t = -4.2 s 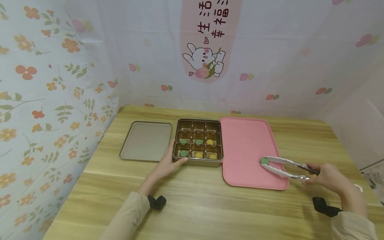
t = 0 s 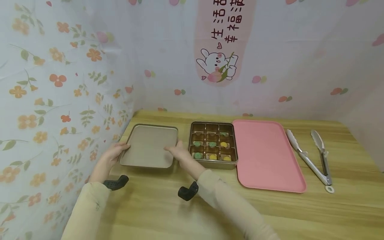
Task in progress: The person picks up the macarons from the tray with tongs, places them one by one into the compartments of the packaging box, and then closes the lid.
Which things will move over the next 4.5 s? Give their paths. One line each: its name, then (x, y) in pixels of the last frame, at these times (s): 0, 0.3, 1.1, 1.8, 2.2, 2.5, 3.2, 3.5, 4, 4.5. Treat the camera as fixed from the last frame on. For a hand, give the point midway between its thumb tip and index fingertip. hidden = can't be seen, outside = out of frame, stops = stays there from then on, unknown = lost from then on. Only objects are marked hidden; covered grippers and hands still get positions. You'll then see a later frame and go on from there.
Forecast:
square metal box lid: (149, 146) (157, 144) (210, 116) (222, 114) (221, 121) (222, 127) (215, 132) (215, 135) (213, 137) hidden
left hand: (132, 145) (139, 142) (185, 117) (193, 113) (193, 120) (195, 124) (191, 126) (192, 129) (193, 131) unknown
right hand: (173, 143) (186, 141) (238, 117) (250, 112) (252, 118) (250, 120) (241, 126) (240, 131) (234, 138) unknown

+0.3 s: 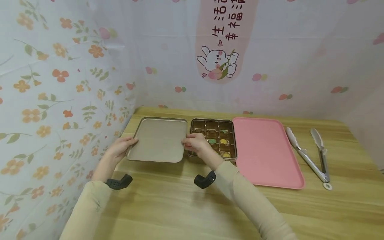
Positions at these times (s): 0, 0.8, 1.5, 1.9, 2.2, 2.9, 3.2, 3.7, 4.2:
square metal box lid: (158, 140) (210, 113) (222, 111) (220, 118) (221, 124) (215, 129) (215, 132) (213, 134) hidden
left hand: (140, 138) (185, 114) (193, 110) (193, 116) (195, 120) (191, 123) (192, 126) (193, 128) unknown
right hand: (186, 138) (238, 114) (249, 109) (252, 115) (249, 117) (241, 123) (239, 128) (234, 135) unknown

